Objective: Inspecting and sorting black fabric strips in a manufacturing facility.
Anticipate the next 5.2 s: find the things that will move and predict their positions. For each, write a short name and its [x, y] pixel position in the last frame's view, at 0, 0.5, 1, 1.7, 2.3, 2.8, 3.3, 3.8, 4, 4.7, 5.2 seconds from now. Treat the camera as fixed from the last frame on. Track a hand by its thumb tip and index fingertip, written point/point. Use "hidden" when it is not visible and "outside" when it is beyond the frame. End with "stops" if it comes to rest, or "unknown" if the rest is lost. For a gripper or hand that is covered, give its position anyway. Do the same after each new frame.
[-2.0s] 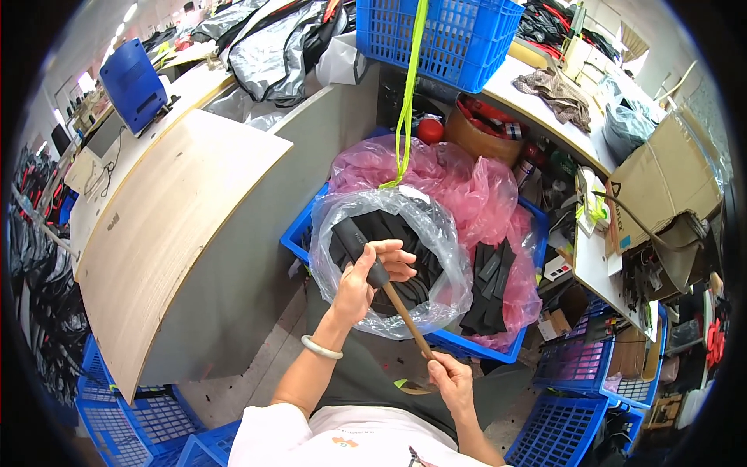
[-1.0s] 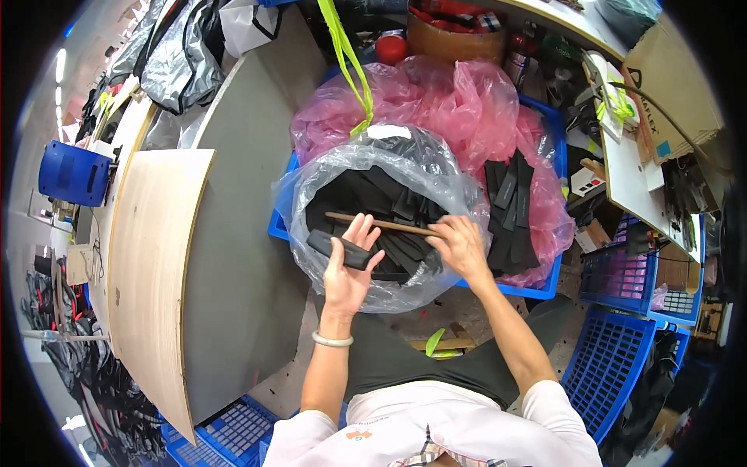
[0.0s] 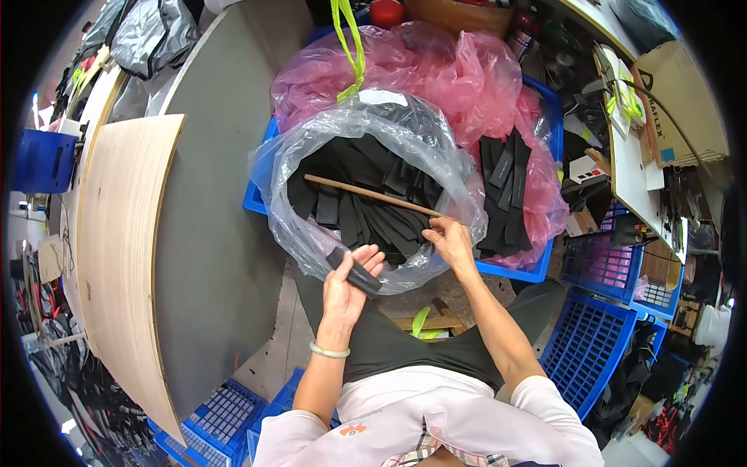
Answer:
short black fabric sleeve: [354, 271] [400, 244] [419, 275] [411, 279] [399, 265] [406, 275] [369, 222] [430, 236] [425, 248] [462, 315] [469, 298]
long black fabric strip: hidden [448, 258] [454, 268] [443, 265] [435, 283] [408, 278] [397, 249] [421, 231] [418, 243] [474, 295] [473, 276]
left hand: [347, 254]/[368, 249] [395, 228]/[416, 225] [433, 274]/[445, 260] [444, 293]/[448, 259] [412, 244]/[428, 242] [426, 259]/[420, 251] [410, 218]/[405, 203] [457, 236]/[470, 235] [464, 247]/[477, 244] [490, 316]/[494, 327] [497, 290]/[502, 303]
right hand: [431, 230]/[436, 224] [462, 256]/[460, 258] [480, 279]/[481, 268] [466, 300]/[472, 293] [471, 315]/[480, 311] [449, 315]/[455, 304] [432, 310]/[427, 291] [436, 308]/[441, 286] [458, 321]/[467, 304] [509, 260]/[507, 273] [479, 269]/[485, 275]

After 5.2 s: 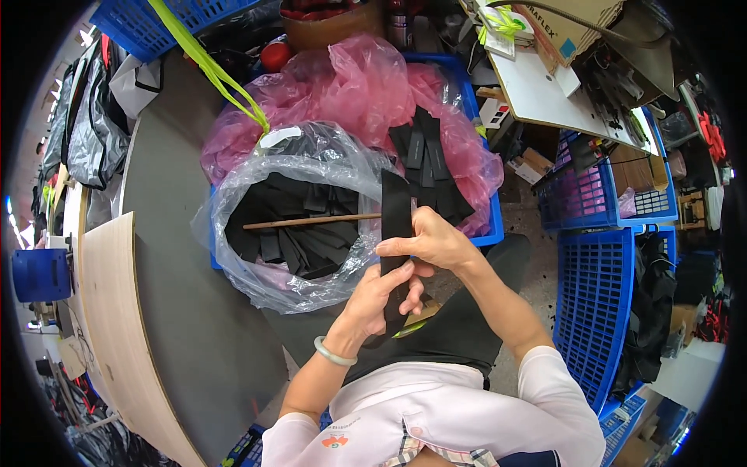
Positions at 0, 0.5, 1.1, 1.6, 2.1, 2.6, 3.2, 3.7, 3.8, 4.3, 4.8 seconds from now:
short black fabric sleeve: [396, 280] [408, 232] [432, 168] [429, 153] stops
long black fabric strip: [396, 259] [408, 233] [432, 170] stops
short black fabric sleeve: hidden hidden hidden hidden [315, 244] [345, 259] [375, 257] [377, 263] [383, 266] [396, 259] [414, 239]
left hand: [411, 263]/[430, 275] [420, 254]/[433, 263] [421, 221]/[421, 217] [314, 241]/[313, 237] [316, 254]/[321, 251] [344, 266]/[356, 259] [367, 263]/[386, 259] [366, 259]/[374, 257] [370, 262]/[375, 260] [412, 285]/[391, 253] [413, 266]/[405, 250]
right hand: [385, 250]/[401, 254] [396, 183]/[399, 199] [431, 148]/[433, 153] [326, 217]/[326, 212] [348, 265]/[347, 250] [374, 273]/[369, 259] [398, 268]/[390, 242] [415, 267]/[405, 255] [413, 271]/[403, 260] [420, 268]/[417, 253] [424, 255]/[422, 237]

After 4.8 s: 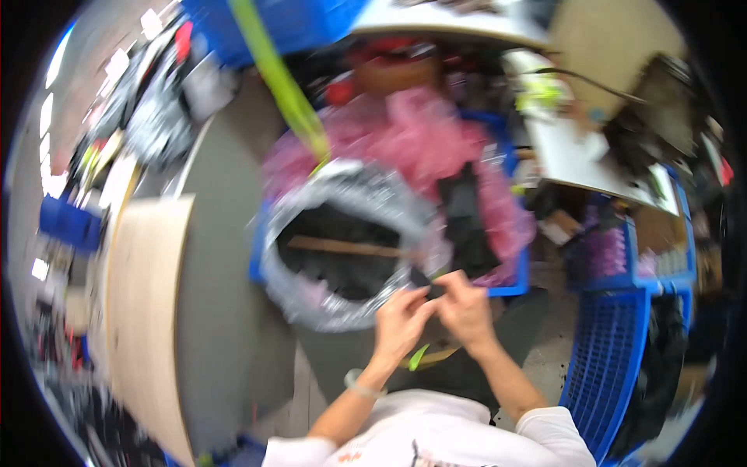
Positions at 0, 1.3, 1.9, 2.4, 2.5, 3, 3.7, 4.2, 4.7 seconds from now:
short black fabric sleeve: [427, 284] [414, 288] [389, 287] [411, 260] [404, 274] [393, 277] [409, 323] [406, 293] [401, 275]
left hand: [425, 308]/[419, 293] [412, 292]/[411, 285] [386, 290]/[386, 293] [394, 275]/[404, 271] [389, 275]/[403, 272] [392, 289]/[389, 297] [393, 300]/[393, 312] [395, 296]/[399, 290] [391, 291]/[391, 285]
right hand: [435, 298]/[434, 283] [412, 289]/[416, 285] [396, 290]/[404, 292] [419, 281]/[430, 273] [415, 279]/[423, 270] [410, 294]/[406, 275] [424, 326]/[416, 302] [415, 298]/[419, 288] [402, 296]/[412, 283]

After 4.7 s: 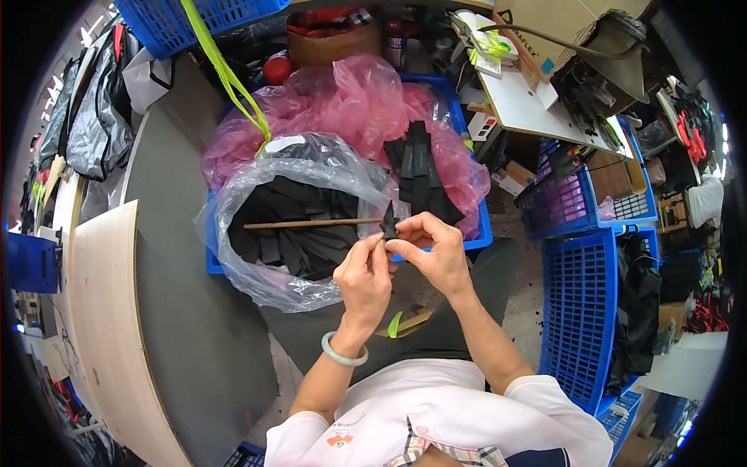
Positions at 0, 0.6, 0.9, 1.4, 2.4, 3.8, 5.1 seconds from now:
short black fabric sleeve: [390, 226] [376, 231] [389, 239] [385, 249] [392, 260] [351, 260] [345, 256]
left hand: [381, 245]/[380, 238] [371, 245]/[373, 224] [381, 253]/[386, 233] [370, 257]/[383, 243] [370, 266]/[380, 244] [343, 234]/[361, 230] [327, 224]/[340, 225]
right hand: [393, 248]/[403, 234] [399, 241]/[398, 228] [406, 237]/[408, 230] [413, 238]/[411, 235] [410, 257]/[392, 250] [363, 268]/[364, 268] [360, 268]/[360, 257]

